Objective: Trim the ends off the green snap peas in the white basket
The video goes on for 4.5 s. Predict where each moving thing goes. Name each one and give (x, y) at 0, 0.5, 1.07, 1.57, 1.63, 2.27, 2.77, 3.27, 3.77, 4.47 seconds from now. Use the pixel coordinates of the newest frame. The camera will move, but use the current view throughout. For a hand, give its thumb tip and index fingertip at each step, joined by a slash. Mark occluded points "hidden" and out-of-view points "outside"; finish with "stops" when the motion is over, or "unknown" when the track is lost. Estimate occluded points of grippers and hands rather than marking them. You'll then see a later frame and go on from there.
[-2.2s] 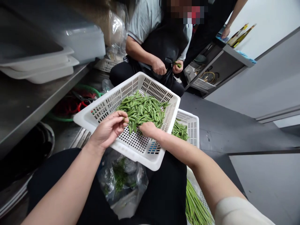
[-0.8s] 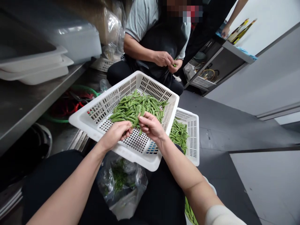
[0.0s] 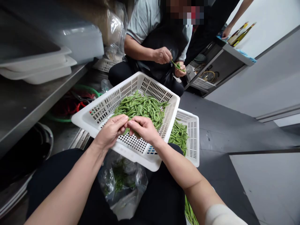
green snap pea pod: hidden (126, 121) (138, 124) (153, 109) (153, 115) (141, 126) (151, 116) hidden hidden hidden
green snap pea pod: hidden hidden hidden hidden hidden hidden hidden hidden (137, 129) (153, 114)
left hand: (131, 118)/(122, 127) (111, 117)/(109, 123) (124, 124)/(121, 130) (126, 124)/(124, 128) (126, 124)/(124, 128) (133, 126)/(123, 134) (131, 145)/(123, 151) unknown
right hand: (125, 122)/(128, 130) (127, 120)/(125, 119) (132, 126)/(132, 128) (144, 110)/(143, 112) (148, 107)/(146, 109) (138, 111)/(138, 127) (145, 107)/(144, 107) (126, 131)/(127, 130) (128, 134)/(130, 133) (143, 113)/(147, 114)

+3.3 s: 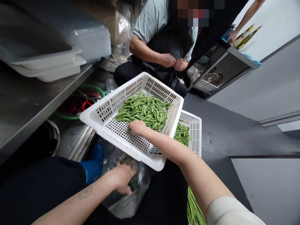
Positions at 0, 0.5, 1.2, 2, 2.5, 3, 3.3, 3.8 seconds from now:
green snap pea pod: hidden (143, 129) (159, 114) (146, 119) hidden hidden hidden hidden
green snap pea pod: hidden hidden hidden hidden hidden (138, 123) (153, 115) (144, 117)
right hand: (130, 131)/(130, 129) (134, 133)/(136, 132) (149, 113)/(153, 114) (139, 120)/(141, 121) (136, 118)/(136, 118) (134, 126)/(133, 126) (141, 115)/(144, 115) (148, 109)/(152, 111)

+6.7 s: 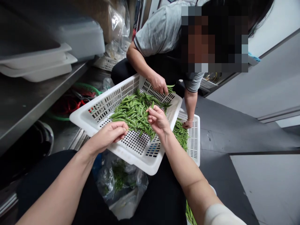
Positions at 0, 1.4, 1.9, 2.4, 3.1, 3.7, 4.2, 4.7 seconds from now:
green snap pea pod: hidden hidden (137, 122) (138, 129) (136, 131) hidden hidden hidden
green snap pea pod: hidden hidden hidden hidden hidden hidden (132, 118) (135, 125)
left hand: (126, 132)/(124, 136) (106, 120)/(107, 123) (131, 129)/(126, 136) (125, 129)/(122, 134) (130, 121)/(121, 130) (114, 115)/(110, 119) (120, 120)/(120, 120) (128, 127)/(125, 131)
right hand: (144, 111)/(149, 112) (128, 122)/(130, 121) (133, 114)/(142, 118) (130, 123)/(134, 124) (127, 132)/(134, 131) (137, 107)/(138, 109) (128, 122)/(130, 120) (130, 126)/(133, 127)

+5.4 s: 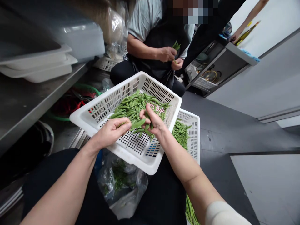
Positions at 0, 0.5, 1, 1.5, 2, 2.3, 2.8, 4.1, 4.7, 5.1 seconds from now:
green snap pea pod: (137, 124) (154, 112) hidden hidden hidden hidden hidden hidden hidden hidden
green snap pea pod: hidden hidden hidden (131, 123) (141, 127) (149, 122) (136, 120) hidden hidden hidden
bunch of pea ends and strings: hidden (110, 125) (103, 127) hidden hidden hidden hidden hidden hidden hidden
left hand: (133, 124)/(126, 133) (121, 114)/(115, 121) (113, 117)/(113, 119) (122, 124)/(120, 130) (128, 125)/(126, 128) (125, 130)/(124, 135) (130, 125)/(123, 132) unknown
right hand: (144, 104)/(139, 118) (149, 99)/(151, 108) (132, 130)/(131, 129) (130, 124)/(129, 125) (137, 111)/(139, 112) (145, 107)/(150, 110) (136, 109)/(138, 120) (153, 121)/(155, 123) (130, 125)/(135, 126) (131, 128)/(136, 129)

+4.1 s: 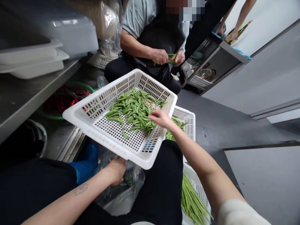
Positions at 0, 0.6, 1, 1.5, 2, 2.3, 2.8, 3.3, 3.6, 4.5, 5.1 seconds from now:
green snap pea pod: hidden (131, 128) (130, 127) (131, 127) (127, 121) hidden hidden hidden hidden hidden hidden
green snap pea pod: hidden hidden hidden hidden hidden hidden (133, 120) (131, 124) (136, 126) (137, 105) hidden
bunch of pea ends and strings: hidden hidden hidden hidden hidden (115, 114) hidden hidden hidden (116, 118) (114, 124)
right hand: (149, 119)/(151, 120) (126, 122)/(131, 123) (127, 124)/(132, 126) (131, 128)/(132, 132) (125, 118)/(133, 119) (138, 110)/(138, 111) (127, 117)/(134, 118) (126, 118)/(134, 119) (129, 125)/(132, 124) (134, 105)/(130, 104) (133, 118)/(133, 117)

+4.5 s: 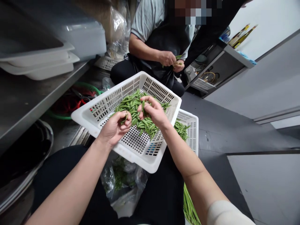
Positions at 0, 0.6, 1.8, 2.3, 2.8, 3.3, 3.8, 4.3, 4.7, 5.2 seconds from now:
green snap pea pod: hidden (141, 118) (147, 122) (150, 112) hidden hidden hidden hidden hidden hidden
green snap pea pod: hidden hidden hidden hidden (127, 123) (135, 119) (142, 112) (137, 118) (144, 131) (185, 119)
bunch of pea ends and strings: (123, 120) (121, 126) hidden hidden (114, 119) hidden hidden hidden hidden (114, 159)
left hand: (129, 115)/(127, 119) (128, 121)/(128, 124) (137, 123)/(130, 131) (119, 109)/(120, 115) (119, 113)/(120, 114) (127, 120)/(126, 125) (127, 122)/(127, 127) (135, 119)/(130, 127) (135, 121)/(126, 129) (123, 169)/(115, 177)
right hand: (140, 107)/(136, 106) (138, 119)/(138, 119) (145, 112)/(143, 126) (144, 103)/(144, 107) (129, 128)/(130, 127) (135, 121)/(138, 122) (140, 114)/(145, 112) (139, 110)/(142, 113) (132, 122)/(135, 127) (184, 110)/(184, 112)

